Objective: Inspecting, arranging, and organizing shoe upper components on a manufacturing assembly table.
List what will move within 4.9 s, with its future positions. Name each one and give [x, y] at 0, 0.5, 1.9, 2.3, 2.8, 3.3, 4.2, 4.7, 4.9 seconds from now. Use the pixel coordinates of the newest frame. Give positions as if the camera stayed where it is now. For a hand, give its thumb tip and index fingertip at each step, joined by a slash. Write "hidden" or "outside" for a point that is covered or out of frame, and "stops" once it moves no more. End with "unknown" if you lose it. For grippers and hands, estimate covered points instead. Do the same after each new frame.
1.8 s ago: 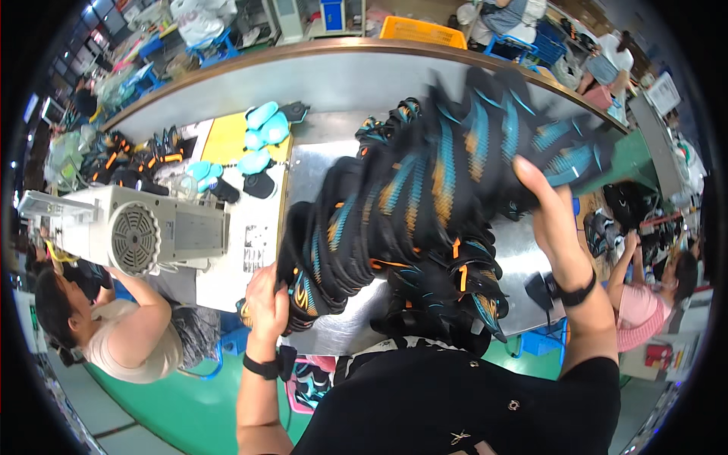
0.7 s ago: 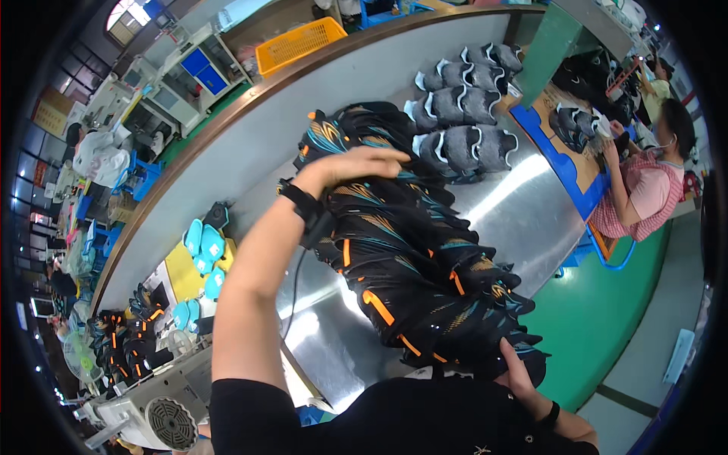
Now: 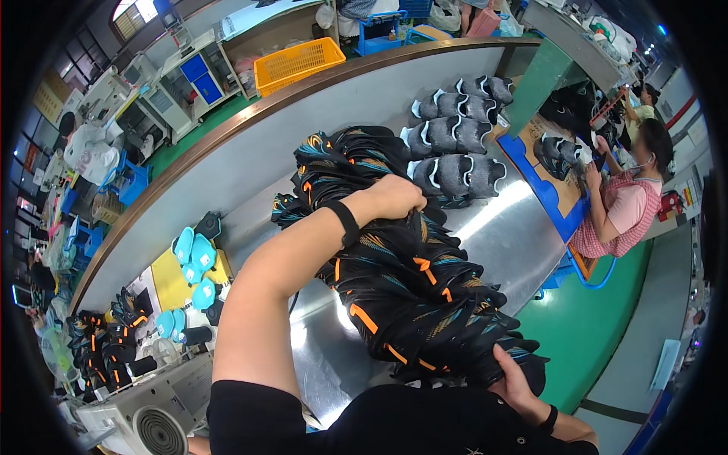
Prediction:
long nested stack of black shoe uppers: [409, 296] [394, 243] [409, 344] [409, 344] [409, 344] [409, 344] [331, 377] [333, 363] [316, 358]
small bunch of black shoe uppers: hidden hidden hidden hidden hidden [274, 368] [265, 363] [253, 334] [216, 364]
black shoe upper with orange tab: hidden hidden [373, 293] [352, 386] [368, 405] [367, 398] [318, 404] stops
left hand: [406, 209]/[412, 210] [340, 126]/[347, 114] [329, 308]/[329, 295] [338, 427]/[331, 422] [358, 424]/[337, 418] [350, 403]/[347, 401] [285, 371]/[256, 367] [234, 332]/[227, 321] [195, 364]/[184, 356]
right hand: [498, 344]/[475, 342] [491, 273]/[471, 270] [451, 326]/[431, 317] [373, 381]/[360, 371] [354, 406]/[350, 398] [351, 396]/[347, 394] [389, 340]/[358, 339] [367, 321]/[334, 325] [340, 324]/[308, 308]

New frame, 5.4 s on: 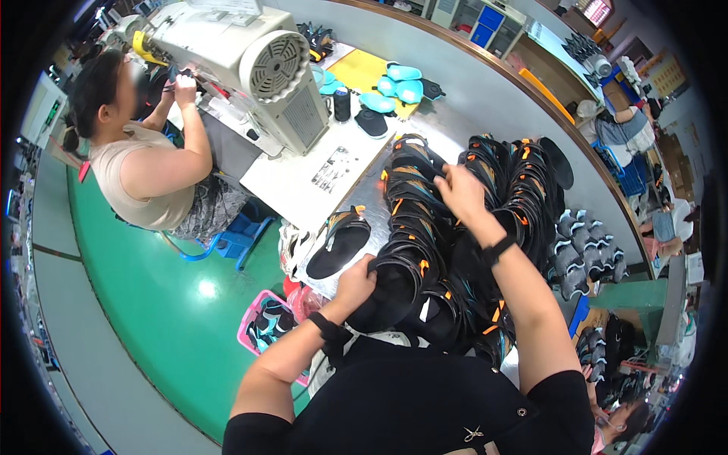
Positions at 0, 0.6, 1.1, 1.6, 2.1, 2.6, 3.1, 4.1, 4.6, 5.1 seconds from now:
long nested stack of black shoe uppers: [412, 222] [427, 215] [423, 232] [434, 228] [433, 233] [433, 225] stops
black shoe upper with orange tab: [338, 245] [338, 245] [338, 245] [356, 235] [380, 184] [380, 184] [380, 184] hidden hidden hidden
black shoe upper with orange tab: hidden hidden hidden hidden [388, 299] [388, 302] [377, 315] [385, 181] [380, 196] [377, 184]
black shoe upper with orange tab: hidden hidden hidden hidden hidden hidden hidden [390, 286] [387, 308] [389, 313]
left hand: [376, 274]/[375, 262] [378, 273]/[371, 259] [397, 274]/[383, 259] [344, 219]/[352, 205] [384, 262]/[386, 248] [363, 308]/[372, 305] [378, 290]/[382, 284] [381, 164]/[395, 158] [380, 166]/[390, 159] [379, 159]/[396, 141]
right hand: [437, 181]/[445, 173] [446, 210]/[451, 208] [422, 248]/[440, 221] [420, 278]/[417, 259] [407, 287]/[414, 276] [415, 275]/[418, 272] [389, 299]/[388, 293] [404, 290]/[413, 275] [405, 314]/[410, 296] [403, 318]/[411, 298]

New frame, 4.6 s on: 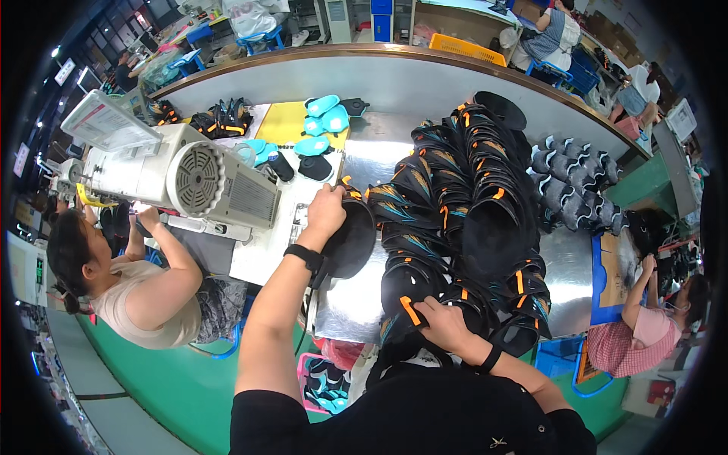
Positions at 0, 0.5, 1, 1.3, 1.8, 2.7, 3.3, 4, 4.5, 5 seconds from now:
long nested stack of black shoe uppers: [412, 227] [412, 227] [412, 227] [412, 227] [407, 230] [404, 228] [405, 217] [406, 216] [406, 216] [405, 207]
black shoe upper with orange tab: [348, 233] [343, 222] [344, 219] [344, 219] [344, 219] hidden hidden hidden hidden hidden
black shoe upper with orange tab: [404, 328] [407, 331] [394, 312] [395, 328] [357, 288] [342, 212] [342, 212] hidden hidden hidden
black shoe upper with orange tab: hidden hidden hidden hidden hidden [396, 310] [359, 281] [346, 217] stops
black shoe upper with orange tab: hidden hidden hidden hidden hidden hidden hidden [406, 287] [393, 310] [361, 288]
left hand: [335, 206]/[341, 195] [334, 198]/[340, 174] [391, 289]/[396, 290] [388, 310]/[388, 307] [344, 266]/[353, 248] [388, 294]/[388, 292] [348, 265]/[358, 242] [360, 233]/[362, 227] [388, 295]/[388, 296] [346, 276]/[357, 252]
right hand: [423, 324]/[418, 308] [423, 329]/[420, 309] [414, 316]/[414, 286] [399, 305]/[394, 307] [412, 279]/[416, 263] [403, 291]/[399, 290] [393, 263]/[390, 253] [401, 267]/[396, 264] [396, 289]/[397, 288] [392, 262]/[389, 253]

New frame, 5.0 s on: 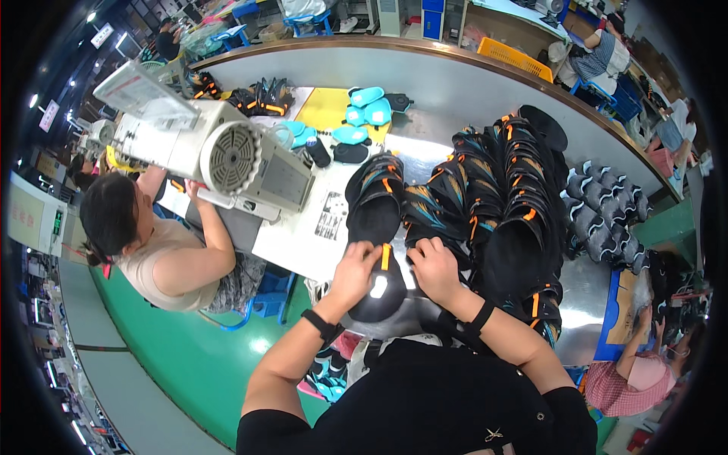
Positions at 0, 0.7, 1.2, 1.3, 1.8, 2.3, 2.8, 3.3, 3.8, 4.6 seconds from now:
black shoe upper with orange tab: [379, 284] [372, 223] [372, 223] [372, 223] [372, 223] [372, 223] hidden hidden hidden hidden
black shoe upper with orange tab: hidden [411, 290] [414, 304] [418, 306] [411, 314] [401, 300] [373, 233] [372, 236] [372, 236] hidden
black shoe upper with orange tab: hidden hidden hidden hidden hidden hidden [416, 287] [402, 300] [413, 330] [371, 243]
left hand: [367, 270]/[381, 248] [403, 261]/[396, 247] [401, 299]/[405, 292] [400, 303]/[403, 297] [404, 284]/[408, 282] [394, 296]/[406, 269] [368, 209]/[375, 197] [400, 268]/[400, 267] [399, 311]/[403, 308] [365, 229]/[373, 213]
right hand: [414, 264]/[413, 255] [428, 255]/[432, 246] [432, 270]/[428, 267] [426, 266]/[422, 261] [420, 287]/[417, 281] [411, 266]/[407, 265] [433, 287]/[431, 265] [406, 315]/[418, 268] [414, 307]/[411, 300] [427, 253]/[422, 245]

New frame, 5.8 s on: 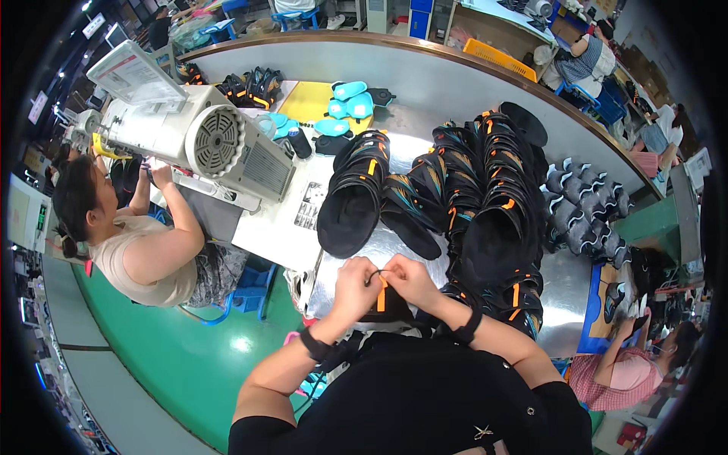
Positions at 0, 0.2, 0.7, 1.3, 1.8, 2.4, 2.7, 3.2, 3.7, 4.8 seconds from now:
black shoe upper with orange tab: [383, 300] [375, 287] [360, 234] [376, 206] [371, 205] [371, 205] [371, 205] [371, 205] hidden hidden
black shoe upper with orange tab: hidden hidden hidden [398, 264] [402, 290] [402, 302] [392, 309] [380, 284] [366, 202] [376, 216]
black shoe upper with orange tab: hidden hidden hidden hidden hidden hidden hidden hidden [404, 262] [412, 281]
left hand: [377, 274]/[376, 270] [378, 275]/[378, 252] [354, 201]/[367, 179] [378, 193]/[383, 172] [383, 281]/[386, 270] [386, 273]/[392, 270] [385, 278]/[383, 279] [377, 272]/[389, 249] [354, 178]/[359, 168] [411, 270]/[405, 261]
right hand: [383, 272]/[385, 273] [389, 251]/[387, 254] [421, 224]/[418, 207] [410, 262]/[408, 248] [407, 257]/[408, 255] [398, 274]/[392, 266] [393, 277]/[390, 273] [405, 250]/[404, 248] [422, 259]/[418, 245] [416, 265]/[417, 261]

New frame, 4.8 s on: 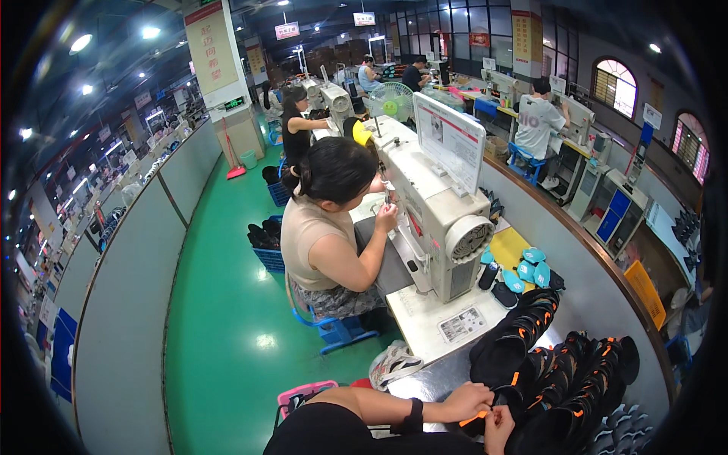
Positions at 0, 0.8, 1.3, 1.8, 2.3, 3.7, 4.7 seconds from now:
black shoe upper with orange tab: [475, 419] [492, 343] [498, 353] [498, 353] hidden hidden hidden
black shoe upper with orange tab: hidden [494, 402] [481, 400] [476, 405] [491, 358] [503, 353] hidden
black shoe upper with orange tab: hidden hidden hidden hidden hidden [481, 419] [482, 370]
black shoe upper with orange tab: hidden hidden hidden hidden hidden [508, 398] [479, 417]
left hand: [486, 410]/[487, 401] [502, 320]/[524, 312] [489, 382]/[488, 387] [477, 394]/[480, 388] [493, 341]/[514, 330] [489, 405]/[489, 405] [491, 356]/[506, 347]
right hand: [488, 411]/[490, 408] [502, 404]/[507, 400] [485, 417]/[496, 409] [480, 398]/[481, 398] [535, 372]/[548, 351] [507, 417]/[511, 407] [496, 417]/[509, 405]

